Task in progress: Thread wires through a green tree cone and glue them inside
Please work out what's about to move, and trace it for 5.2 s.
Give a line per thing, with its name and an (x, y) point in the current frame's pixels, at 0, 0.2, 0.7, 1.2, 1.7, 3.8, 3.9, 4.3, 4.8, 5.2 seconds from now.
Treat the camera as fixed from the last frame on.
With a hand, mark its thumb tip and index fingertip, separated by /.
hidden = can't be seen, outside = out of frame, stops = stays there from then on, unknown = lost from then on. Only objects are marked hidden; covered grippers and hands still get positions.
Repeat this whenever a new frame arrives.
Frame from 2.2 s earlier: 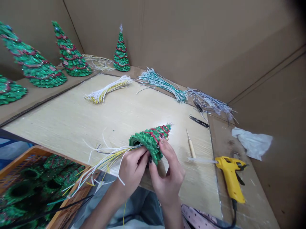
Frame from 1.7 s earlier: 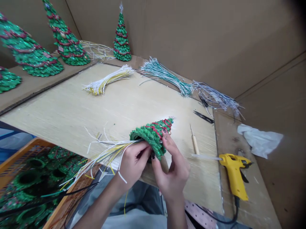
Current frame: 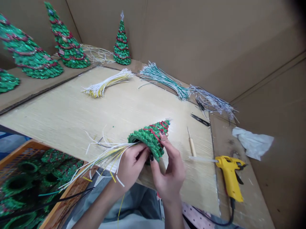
green Christmas tree cone with red garland: (150, 136) (150, 135) (150, 136) (150, 135) (150, 135) (151, 136) (152, 135) (149, 144) (145, 154) (144, 151)
loose bunch of white and yellow wires: (104, 156) (104, 156) (103, 156) (103, 156) (103, 156) (106, 152) (106, 153) (107, 156) (107, 165) (104, 163)
left hand: (148, 147)/(148, 159) (148, 148)/(147, 161) (148, 148)/(144, 162) (147, 147)/(145, 161) (148, 146)/(153, 155) (149, 139)/(146, 135) unknown
right hand: (155, 158)/(162, 141) (154, 158)/(160, 143) (153, 158)/(156, 146) (152, 158)/(155, 147) (153, 156)/(157, 144) (153, 150)/(154, 141) (153, 151)/(154, 142) (152, 154)/(157, 140) (152, 157)/(159, 140) (151, 159)/(155, 145)

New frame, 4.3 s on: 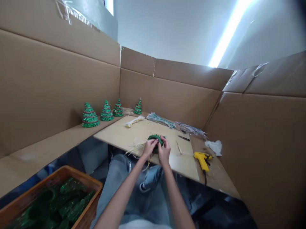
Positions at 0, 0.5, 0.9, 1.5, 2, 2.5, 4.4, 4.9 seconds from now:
green Christmas tree cone with red garland: (156, 140) (156, 143) (155, 142) (156, 142) (157, 141) (156, 142) (157, 148) (158, 139)
right hand: (158, 142)/(160, 138) (158, 141)/(160, 137) (158, 143)/(159, 140) (159, 143)/(160, 139) (160, 142)/(161, 137) (158, 141)/(160, 137) (155, 154)/(159, 146) (159, 146)/(160, 141)

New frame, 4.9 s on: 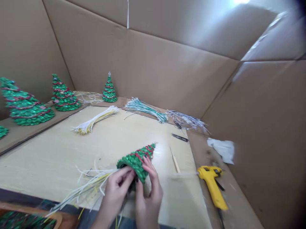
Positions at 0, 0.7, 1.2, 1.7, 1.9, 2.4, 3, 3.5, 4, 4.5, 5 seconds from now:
green Christmas tree cone with red garland: (138, 161) (140, 161) (138, 160) (138, 164) (139, 165) (140, 162) (139, 164) (139, 165) (138, 166) stops
loose bunch of white and yellow wires: (93, 184) (96, 175) (96, 175) (96, 180) (95, 188) (94, 190) (95, 187) (95, 187) (93, 188) (93, 189) (104, 196)
left hand: (138, 172)/(138, 171) (139, 158)/(138, 152) (139, 158)/(138, 152) (138, 159)/(138, 155) (140, 165)/(138, 162) (140, 176)/(138, 173) (139, 178)/(140, 178) (139, 176)/(139, 182) (137, 178)/(129, 194) (136, 178)/(130, 192) (124, 190)/(128, 178)
right hand: (140, 180)/(141, 167) (141, 170)/(144, 160) (142, 170)/(145, 160) (143, 175)/(145, 165) (144, 179)/(145, 167) (143, 182)/(144, 169) (143, 185)/(145, 173) (141, 186)/(145, 172) (141, 189)/(142, 176) (141, 189)/(141, 175) (141, 187)/(151, 169)

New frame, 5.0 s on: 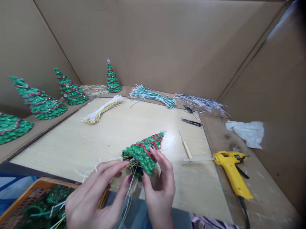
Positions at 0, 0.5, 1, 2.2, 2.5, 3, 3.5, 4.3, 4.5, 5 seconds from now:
green Christmas tree cone with red garland: (143, 151) (151, 153) stops
loose bunch of white and yellow wires: (106, 178) (121, 184) (114, 191) (121, 189) (121, 190) (122, 185) (122, 182) (124, 185) stops
left hand: (127, 173)/(130, 162) (144, 168)/(154, 155) (143, 166)/(152, 161) (144, 166)/(150, 160) (145, 165)/(149, 160) (140, 162)/(146, 157) stops

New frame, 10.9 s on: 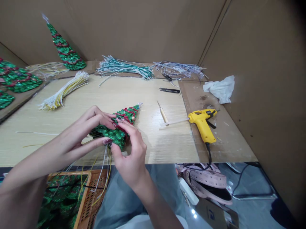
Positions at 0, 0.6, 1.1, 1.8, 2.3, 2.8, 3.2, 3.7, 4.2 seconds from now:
green Christmas tree cone with red garland: (117, 127) (115, 126) (114, 126) (116, 128) (103, 128) stops
loose bunch of white and yellow wires: (86, 161) (86, 164) (85, 167) (84, 172) outside outside outside outside (26, 184)
left hand: (108, 137)/(115, 131) (106, 141)/(106, 115) (106, 137)/(111, 118) (111, 139)/(115, 131) unknown
right hand: (114, 141)/(117, 124) (113, 140)/(110, 129) (114, 141)/(111, 127) (114, 144)/(119, 123) (91, 215)/(81, 202) unknown

